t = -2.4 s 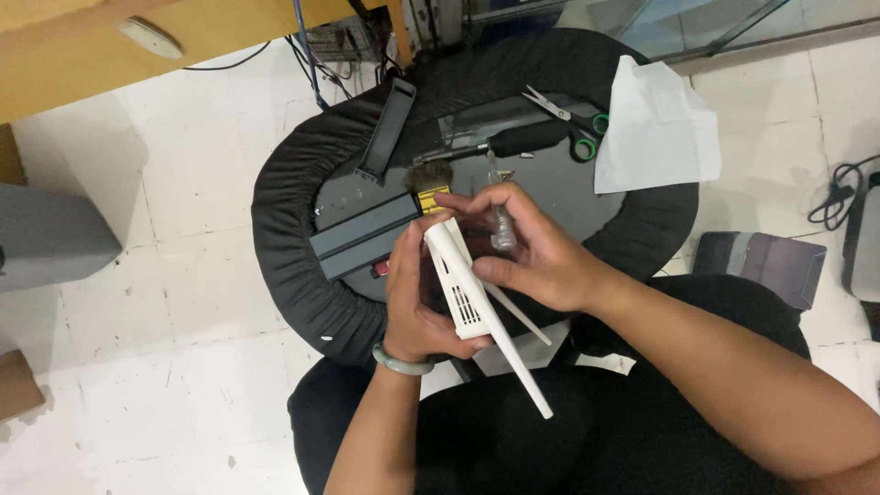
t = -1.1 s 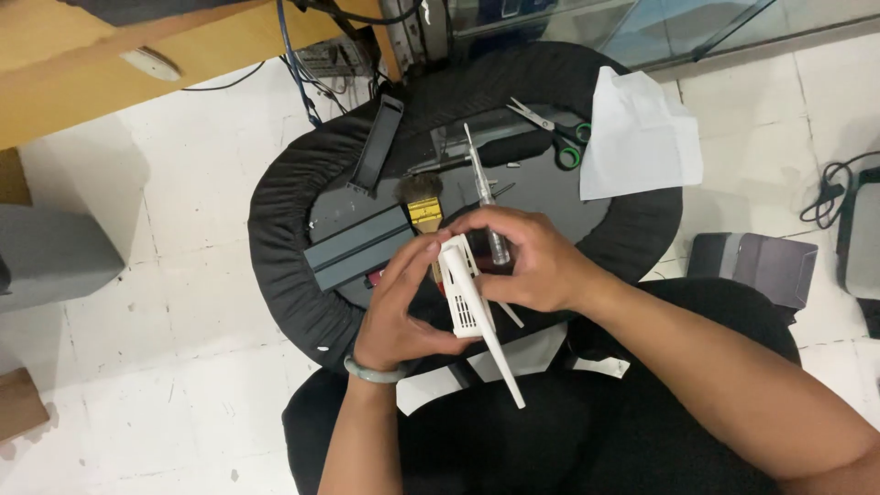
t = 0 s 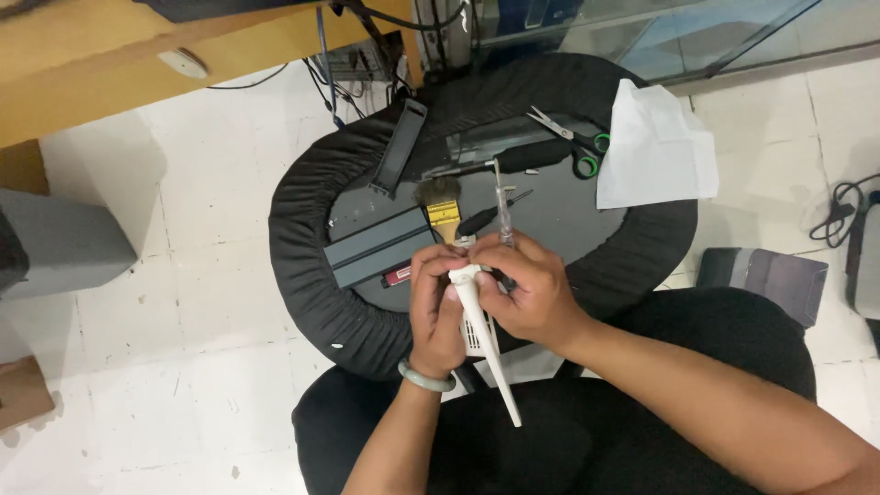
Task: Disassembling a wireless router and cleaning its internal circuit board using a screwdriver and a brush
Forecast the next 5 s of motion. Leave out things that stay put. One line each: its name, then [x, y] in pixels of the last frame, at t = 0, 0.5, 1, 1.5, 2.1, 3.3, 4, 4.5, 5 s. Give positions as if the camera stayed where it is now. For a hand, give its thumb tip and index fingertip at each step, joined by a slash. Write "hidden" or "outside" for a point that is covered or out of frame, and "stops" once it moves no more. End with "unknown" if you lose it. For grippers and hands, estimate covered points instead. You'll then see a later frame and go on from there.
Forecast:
white wireless router with two antennas: [472, 302] [465, 300] [471, 325] [444, 251] [418, 247] [404, 239] [411, 238] [409, 238] [435, 235]
clear-handled screwdriver: [503, 217] [504, 203] [482, 247] [616, 184] [622, 181] [470, 333] [472, 322] [484, 325] [499, 334]
left hand: [451, 286]/[465, 262] [440, 276]/[453, 256] [448, 268]/[490, 290] [399, 263]/[450, 227] [381, 268]/[423, 212] [339, 270]/[412, 205] [353, 264]/[419, 206] [372, 265]/[411, 214] [395, 253]/[431, 215]
right hand: [475, 271]/[469, 264] [486, 253]/[473, 250] [484, 326]/[453, 279] [545, 283]/[558, 237] [552, 205]/[589, 196] [484, 347]/[449, 321] [482, 336]/[452, 325] [493, 337]/[462, 329] [490, 345]/[474, 336]

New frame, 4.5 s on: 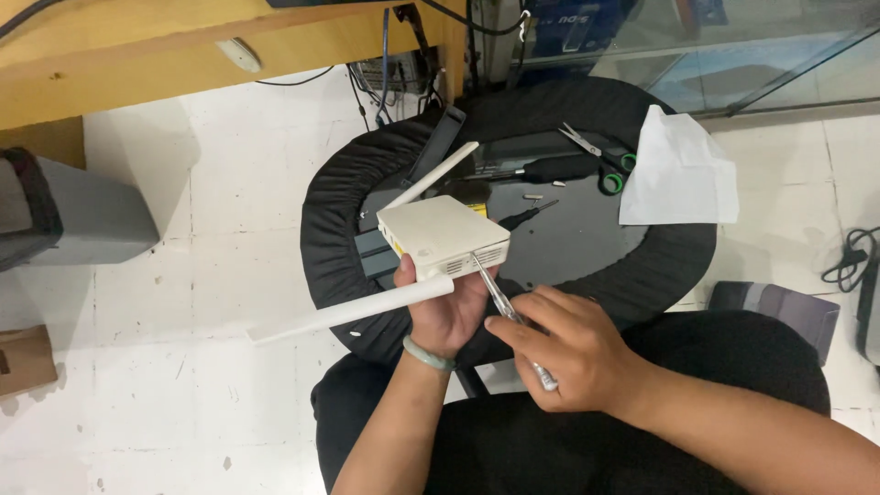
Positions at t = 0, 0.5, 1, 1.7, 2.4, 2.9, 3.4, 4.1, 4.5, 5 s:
white wireless router with two antennas: [443, 235] [463, 238] [457, 228] [455, 229] [458, 233] [471, 238] [473, 240] [470, 238] [477, 243] [488, 249]
clear-handled screwdriver: [513, 320] [526, 331] [509, 321] [553, 274] [509, 324] [556, 267] [512, 323] [502, 318] [542, 315] [594, 244]
left hand: [405, 256]/[446, 213] [424, 250]/[460, 218] [419, 244]/[460, 215] [416, 241]/[460, 216] [417, 244]/[462, 218] [440, 249]/[480, 224] [425, 238]/[478, 222] [411, 236]/[480, 217] [442, 246]/[484, 225] [466, 252]/[502, 230]
right hand: [521, 333]/[492, 322] [517, 340]/[501, 331] [498, 329]/[481, 317] [527, 282]/[533, 262] [493, 326]/[496, 317] [539, 270]/[542, 260] [506, 319]/[510, 326] [497, 313]/[500, 318] [523, 304]/[527, 303] [569, 249]/[574, 249]

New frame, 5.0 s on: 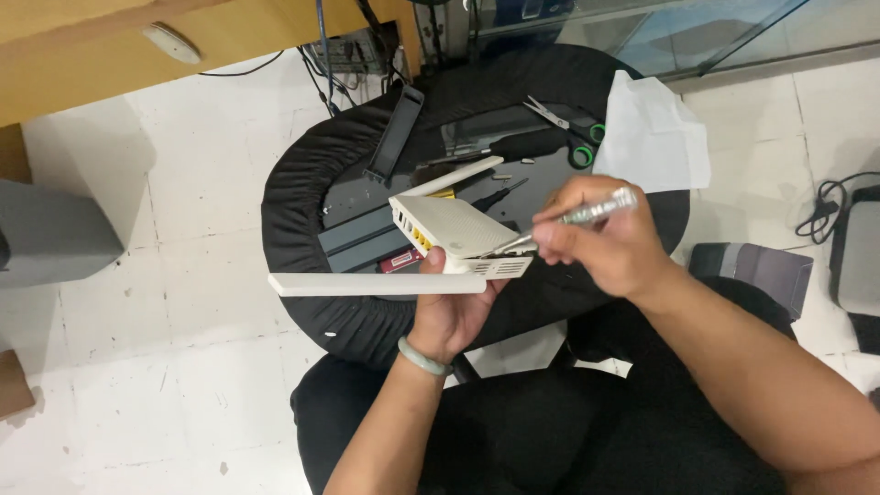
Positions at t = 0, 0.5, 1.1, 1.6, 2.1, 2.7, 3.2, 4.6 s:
white wireless router with two antennas: [458, 235] [453, 233] [439, 226] [445, 229] [432, 226] [402, 229] [404, 234] [389, 228]
clear-handled screwdriver: [561, 224] [518, 311] [494, 310] [507, 310] [560, 304] [510, 327] [638, 184] [513, 287]
left hand: [434, 241]/[472, 214] [419, 238]/[461, 215] [394, 234]/[444, 209] [414, 242]/[454, 214] [386, 248]/[435, 202] [441, 247]/[369, 236] [466, 231]/[367, 238] [443, 233]/[354, 227]
right hand: [536, 232]/[542, 230] [496, 310]/[501, 309] [482, 312]/[479, 308] [483, 309]/[483, 298] [536, 313]/[536, 289] [492, 346]/[497, 315] [530, 252]/[554, 231] [500, 307]/[509, 279]

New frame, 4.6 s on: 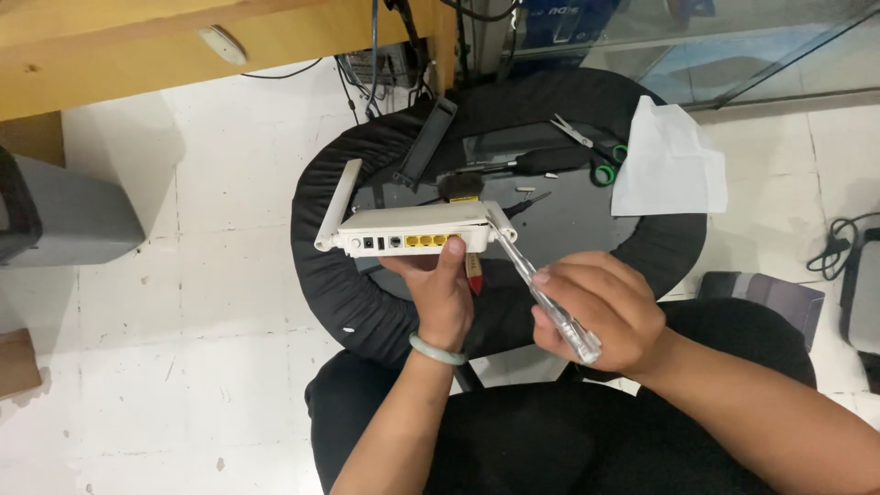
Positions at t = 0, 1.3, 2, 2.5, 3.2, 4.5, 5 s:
white wireless router with two antennas: [414, 231] [433, 233] [447, 234] [432, 234] [427, 228] [447, 235] [453, 239]
clear-handled screwdriver: [540, 289] [539, 287] [575, 219] [553, 328] [520, 282] [570, 239] [572, 343]
left hand: [466, 239]/[380, 228] [495, 250]/[405, 232] [507, 255]/[410, 223] [475, 242]/[405, 230] [486, 238]/[381, 227] [508, 262]/[410, 221] [492, 249]/[405, 231]
right hand: [527, 307]/[536, 280] [519, 285]/[517, 266] [571, 220]/[563, 219] [552, 354]/[550, 324] [515, 296]/[505, 282] [573, 241]/[558, 230] [565, 368]/[563, 335]

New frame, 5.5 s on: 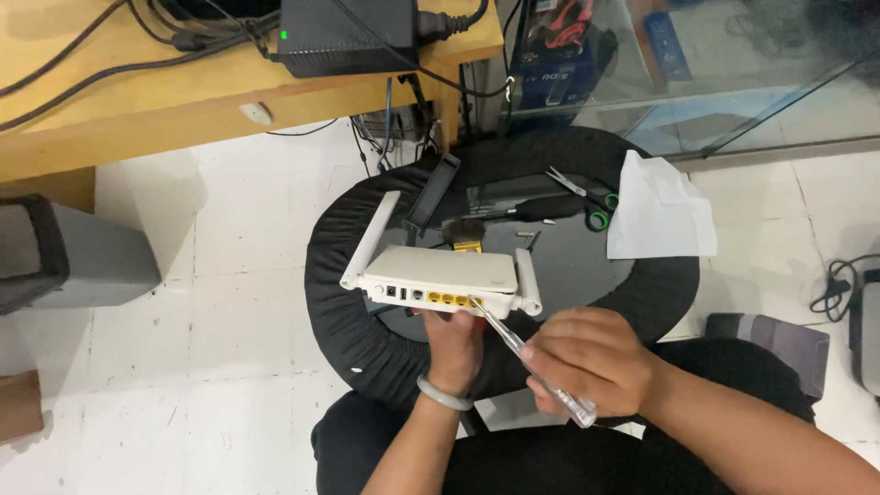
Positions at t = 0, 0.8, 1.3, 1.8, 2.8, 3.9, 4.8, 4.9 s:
clear-handled screwdriver: [531, 360] [501, 351] [507, 347] [507, 335] [490, 331] [559, 290] [602, 267] [620, 262]
left hand: [466, 314]/[440, 263] [428, 283]/[431, 260] [433, 283]/[423, 266] [449, 287]/[418, 265] [439, 287]/[392, 274] [443, 281]/[410, 268] [462, 292]/[419, 261] [463, 292]/[423, 260]
right hand: [531, 386]/[523, 357] [508, 372]/[504, 349] [513, 369]/[509, 346] [513, 354]/[508, 333] [494, 354]/[488, 331] [526, 316]/[509, 299] [548, 292]/[528, 283] [555, 285]/[540, 279]

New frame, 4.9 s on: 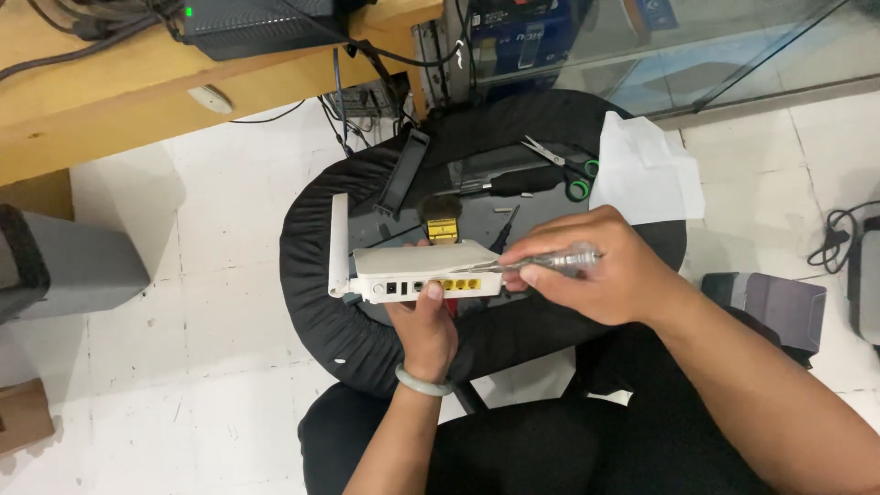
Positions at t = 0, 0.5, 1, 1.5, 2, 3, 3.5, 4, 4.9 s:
white wireless router with two antennas: [426, 271] [419, 267] [409, 263] [395, 273] [421, 257] [456, 276] [475, 280] [486, 335] [461, 278]
clear-handled screwdriver: [529, 263] [494, 273] [443, 311] [506, 216] [470, 223] [470, 223] [470, 223] [470, 223] hidden
left hand: [439, 278]/[399, 246] [426, 280]/[394, 241] [402, 271]/[396, 251] [340, 283]/[393, 213] [369, 266]/[410, 230] [455, 280]/[451, 251] [488, 345]/[450, 238] [486, 401]/[473, 271] [422, 264]/[449, 257]
right hand: [521, 268]/[505, 264] [536, 268]/[512, 263] [489, 311]/[471, 296] [526, 220]/[512, 194] [514, 214]/[507, 204] [461, 360]/[476, 250] [474, 370]/[487, 225] [500, 410]/[485, 275] [523, 229]/[510, 207]

